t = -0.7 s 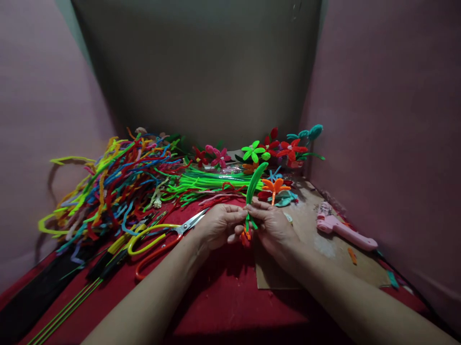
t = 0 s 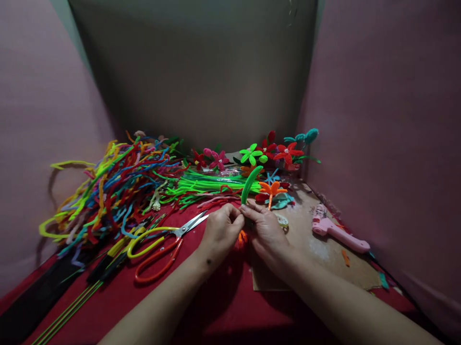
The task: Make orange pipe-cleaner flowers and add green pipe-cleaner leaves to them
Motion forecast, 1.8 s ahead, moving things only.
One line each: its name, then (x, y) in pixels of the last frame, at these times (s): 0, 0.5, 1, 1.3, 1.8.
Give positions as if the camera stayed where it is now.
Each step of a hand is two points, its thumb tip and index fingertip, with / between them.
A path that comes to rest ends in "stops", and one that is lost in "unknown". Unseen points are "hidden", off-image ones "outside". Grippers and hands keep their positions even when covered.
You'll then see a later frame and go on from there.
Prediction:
green pipe-cleaner leaf: (247, 188) (236, 191) (228, 193) (223, 192) (228, 190)
left hand: (243, 216)/(240, 223) (241, 207)/(242, 205) (241, 210)/(240, 209) (242, 209)/(237, 215) (242, 210)/(237, 216)
right hand: (241, 208)/(246, 205) (239, 209)/(241, 216) (237, 214)/(239, 215) (238, 216)/(241, 217) (238, 218)/(239, 221)

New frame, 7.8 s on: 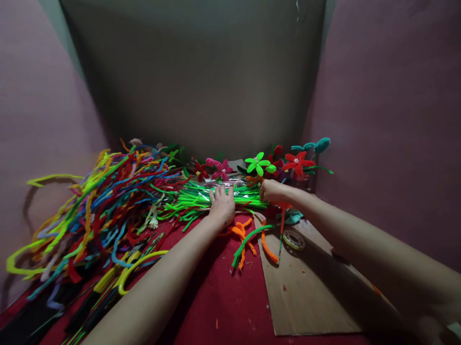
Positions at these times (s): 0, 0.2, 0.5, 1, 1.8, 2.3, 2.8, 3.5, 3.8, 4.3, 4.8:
pair of green pipe cleaners: hidden hidden hidden hidden hidden hidden hidden hidden hidden (246, 189) (255, 184)
left hand: (231, 205)/(231, 188) (231, 205)/(231, 188) (231, 205)/(232, 188) (232, 205)/(232, 188) (235, 195)/(234, 193) (236, 195)/(234, 193) (236, 194)/(234, 195) (236, 197)/(234, 193) stops
right hand: (258, 200)/(260, 199) (258, 200)/(261, 199) (258, 198)/(259, 194) (255, 196)/(256, 194) (268, 197)/(262, 197) (262, 203)/(260, 201) (257, 202)/(255, 201) (259, 200)/(257, 200) (259, 203)/(257, 200) (260, 190)/(258, 190) (286, 183)/(283, 186)

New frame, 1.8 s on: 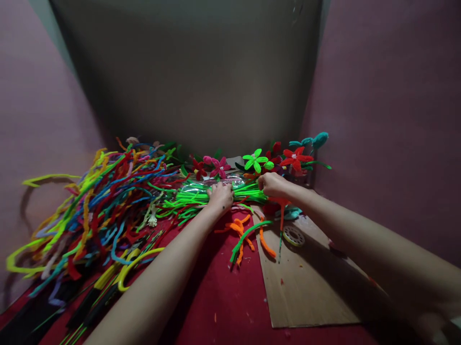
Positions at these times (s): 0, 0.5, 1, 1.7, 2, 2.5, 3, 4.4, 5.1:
pair of green pipe cleaners: hidden hidden hidden hidden hidden (244, 185) (253, 180) (235, 155) (206, 194)
right hand: (266, 193)/(260, 193) (260, 199)/(258, 198) (255, 198)/(253, 198) (257, 197)/(255, 196) (257, 199)/(255, 196) (257, 186)/(256, 186) (283, 178)/(281, 182) (274, 153)/(272, 156) (242, 237)/(251, 240)

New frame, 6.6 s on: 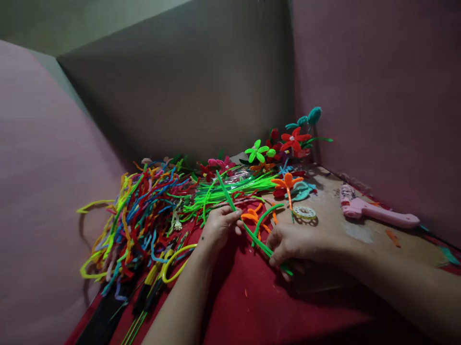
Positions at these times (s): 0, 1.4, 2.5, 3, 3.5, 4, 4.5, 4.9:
pair of green pipe cleaners: (249, 230) (233, 209) (254, 217) (253, 214) (252, 216) (244, 217) stops
left hand: (244, 211)/(241, 213) (235, 204)/(224, 205) (251, 216)/(246, 205) (254, 211)/(244, 191) (257, 221)/(253, 214) (243, 209)/(240, 215) (247, 213)/(241, 218) (246, 214)/(242, 224)
right hand: (273, 264)/(278, 265) (269, 195)/(265, 194) (255, 219)/(259, 212) (258, 228)/(252, 209) (255, 225)/(242, 202) (257, 229)/(256, 234) (255, 229)/(252, 235) (247, 222)/(254, 233)

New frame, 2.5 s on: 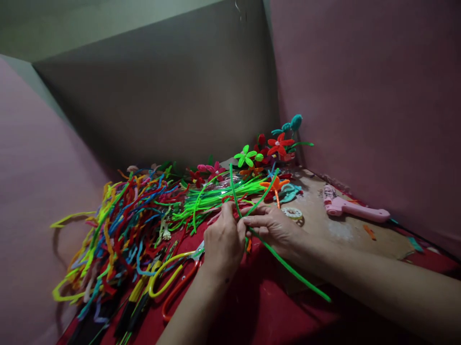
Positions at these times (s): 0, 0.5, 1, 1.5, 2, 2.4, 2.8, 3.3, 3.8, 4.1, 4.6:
pair of green pipe cleaners: (243, 220) (241, 218) (241, 219) (233, 221) (235, 223) (237, 222) (241, 221) (242, 219) (231, 221) (229, 223) (224, 220)
left hand: (240, 220)/(236, 209) (243, 215)/(233, 195) (246, 224)/(241, 218) (231, 213)/(229, 219) (236, 217)/(230, 223) (235, 218)/(231, 228) (237, 227)/(238, 226) (243, 223)/(246, 223) (231, 214)/(225, 220) (229, 214)/(223, 219) (223, 211)/(219, 222)
right hand: (243, 222)/(248, 215) (246, 231)/(240, 213) (243, 228)/(230, 206) (245, 232)/(245, 237) (243, 232)/(241, 238) (236, 226)/(243, 237) (242, 226)/(249, 239) (245, 227)/(250, 239) (240, 233)/(238, 239) (245, 238)/(239, 245) (244, 237)/(254, 245)

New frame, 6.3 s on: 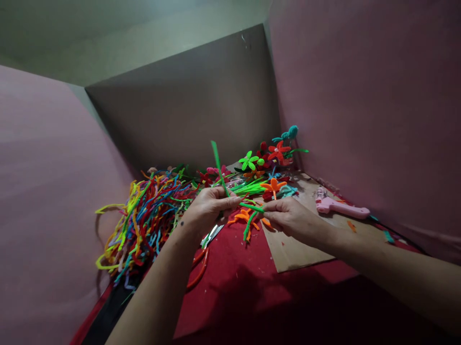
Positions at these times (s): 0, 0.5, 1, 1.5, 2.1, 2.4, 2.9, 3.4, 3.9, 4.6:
pair of green pipe cleaners: (243, 203) (247, 201) (244, 200) (250, 200) (255, 199) (259, 196) (247, 205) (237, 208) (225, 181) (220, 181)
left hand: (243, 199)/(234, 205) (249, 197)/(241, 200) (258, 202)/(249, 204) (252, 207)/(251, 201) (257, 222)/(261, 191) (233, 211)/(234, 210) (207, 184)/(204, 186) (232, 177)/(233, 181) (203, 156)/(204, 160) (196, 154)/(200, 159)
right hand: (264, 215)/(268, 229) (267, 215)/(275, 231) (256, 217)/(251, 224) (251, 197)/(256, 208) (253, 198)/(262, 205) (259, 194)/(269, 199) (249, 204)/(258, 210) (242, 219)/(253, 224) (238, 197)/(244, 209) (235, 193)/(237, 205)

